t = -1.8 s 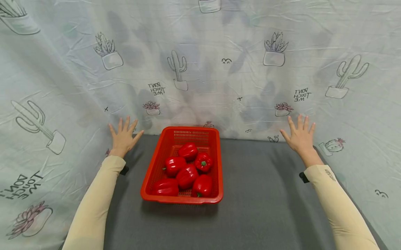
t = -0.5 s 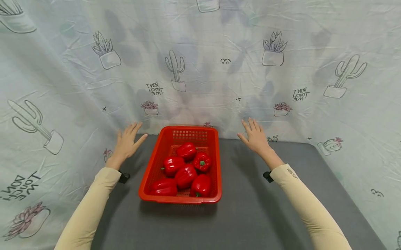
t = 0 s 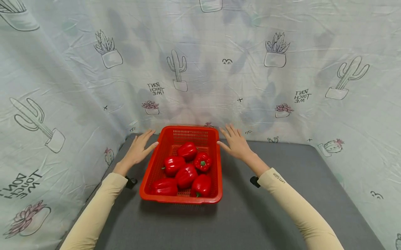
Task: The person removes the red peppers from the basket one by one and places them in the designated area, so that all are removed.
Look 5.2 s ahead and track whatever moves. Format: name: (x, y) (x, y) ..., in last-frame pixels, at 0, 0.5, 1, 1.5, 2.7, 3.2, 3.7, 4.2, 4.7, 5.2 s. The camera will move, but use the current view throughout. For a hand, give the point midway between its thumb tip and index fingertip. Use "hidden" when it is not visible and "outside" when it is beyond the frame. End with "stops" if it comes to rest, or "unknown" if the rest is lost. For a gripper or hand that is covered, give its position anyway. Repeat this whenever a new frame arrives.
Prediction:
red bell pepper: (203, 162) (203, 162) (203, 162) (203, 162) (202, 158) (203, 151) (209, 143) (219, 140) (231, 141) (241, 145)
left hand: (153, 138) (160, 143) (164, 146) stops
right hand: (217, 136) (205, 146) (199, 153) (196, 158) (198, 156) (200, 149) (208, 141) (219, 137) (232, 138) (242, 143)

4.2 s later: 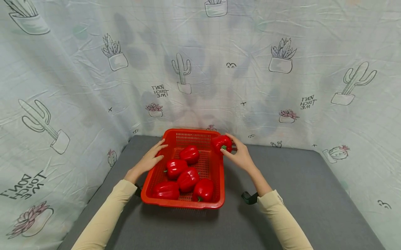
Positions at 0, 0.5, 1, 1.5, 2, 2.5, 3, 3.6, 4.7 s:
red bell pepper: (222, 145) (234, 146) (244, 150) (255, 152) (268, 155) (276, 159) (278, 160) stops
right hand: (222, 143) (235, 144) (245, 149) (256, 151) (270, 154) (278, 157) (281, 160) (283, 162) (273, 156)

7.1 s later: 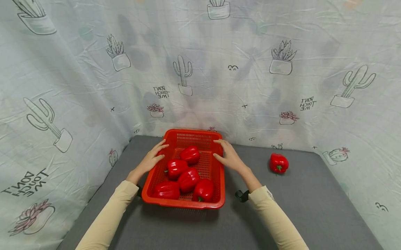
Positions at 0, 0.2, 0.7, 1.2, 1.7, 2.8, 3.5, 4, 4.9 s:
right hand: (212, 148) (208, 149) (199, 150) (196, 151) (193, 153) (191, 154) (192, 154) (192, 152) (196, 146)

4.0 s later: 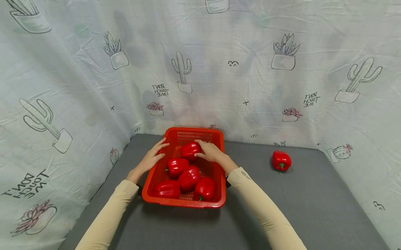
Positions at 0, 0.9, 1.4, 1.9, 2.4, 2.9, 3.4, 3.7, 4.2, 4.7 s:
red bell pepper: (190, 151) (193, 145) (199, 141) (210, 138) (221, 139) (230, 142) (238, 147) (243, 149) (250, 154) (256, 157)
right hand: (192, 149) (196, 143) (204, 140) (214, 138) (226, 139) (234, 142) (244, 147) (248, 150) (255, 155) (261, 158)

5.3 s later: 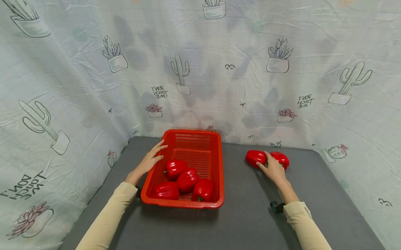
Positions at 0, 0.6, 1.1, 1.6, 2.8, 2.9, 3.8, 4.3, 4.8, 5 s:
right hand: (261, 159) (263, 157) (261, 154) (253, 150) (220, 151) (217, 152) (196, 169) (194, 179) (193, 183) (194, 186)

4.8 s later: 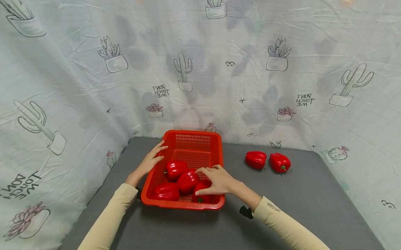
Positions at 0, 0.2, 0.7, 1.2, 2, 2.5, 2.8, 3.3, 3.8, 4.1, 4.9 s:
red bell pepper: (202, 191) (202, 191) (202, 191) (202, 192) (204, 189) (204, 178) (206, 172) (214, 160) (222, 154) (226, 154) (233, 153)
right hand: (194, 184) (194, 188) (195, 190) (198, 191) (199, 186) (200, 175) (203, 168) (212, 157) (223, 150) (227, 150) (234, 149)

